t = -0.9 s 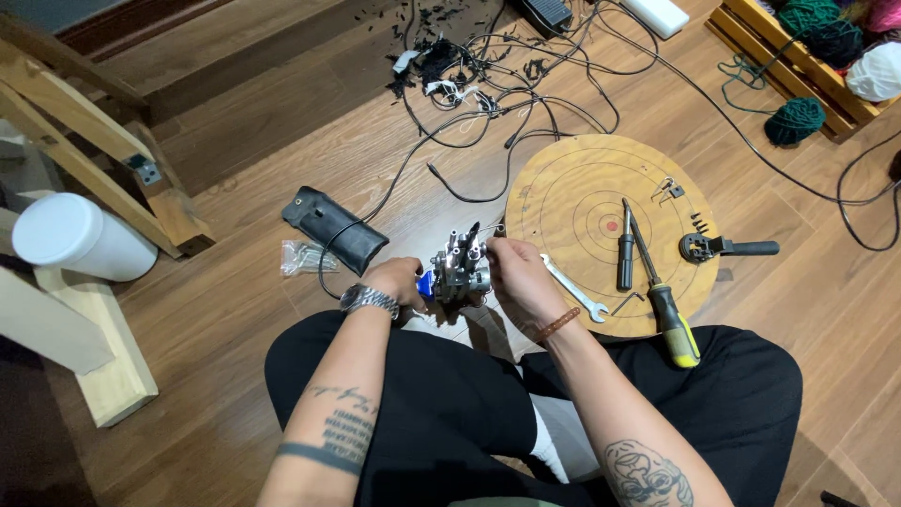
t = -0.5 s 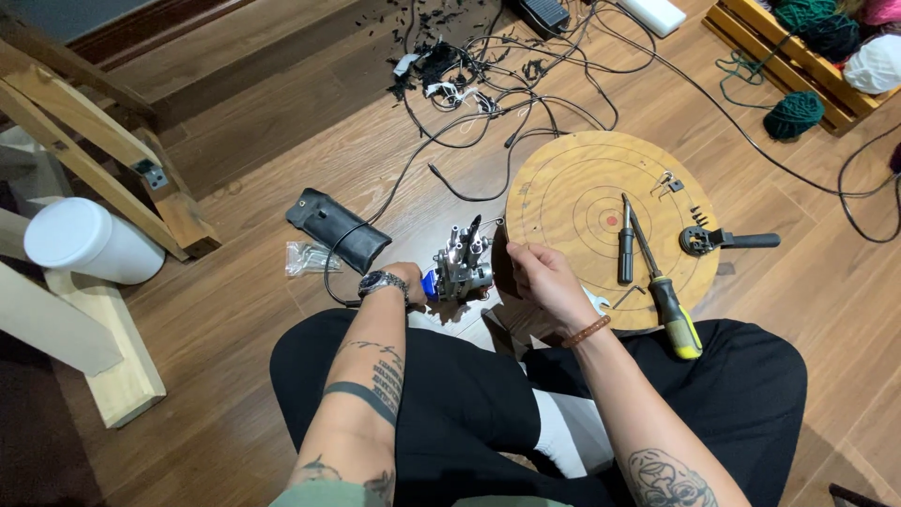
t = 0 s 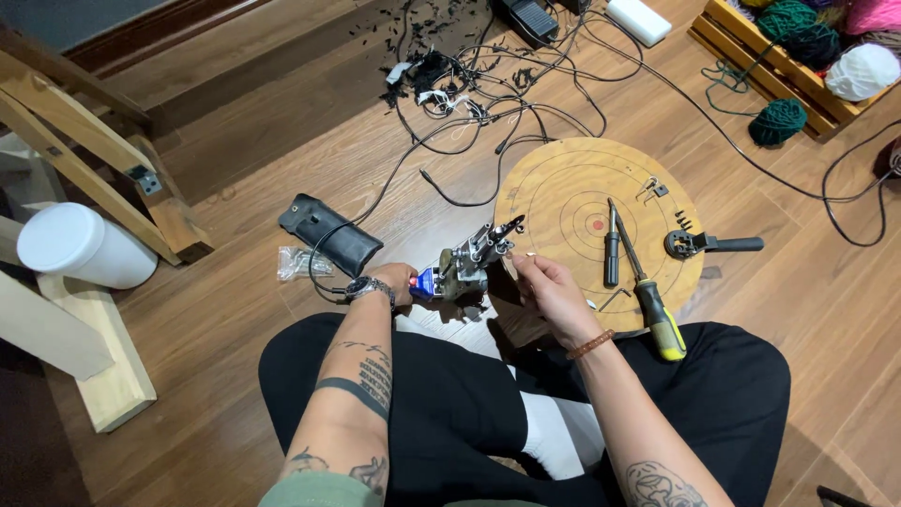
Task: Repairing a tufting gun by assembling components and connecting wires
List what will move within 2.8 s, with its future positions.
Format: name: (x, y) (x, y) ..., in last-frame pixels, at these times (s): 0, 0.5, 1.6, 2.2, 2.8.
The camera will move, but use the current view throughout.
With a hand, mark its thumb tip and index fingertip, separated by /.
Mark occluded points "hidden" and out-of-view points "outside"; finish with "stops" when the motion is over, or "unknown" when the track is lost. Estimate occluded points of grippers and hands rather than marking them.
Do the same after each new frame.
black power cable with connector: (417, 138) (417, 138) (406, 134) (406, 124) (399, 109)
left hand: (409, 303)/(418, 289) (410, 296)/(421, 280) (418, 302)/(412, 268) (409, 233)/(404, 225) (447, 146)/(444, 145)
right hand: (515, 259)/(520, 281) (539, 259)/(527, 272) (501, 132)/(502, 138) (444, 146)/(439, 139) (456, 124)/(455, 126)

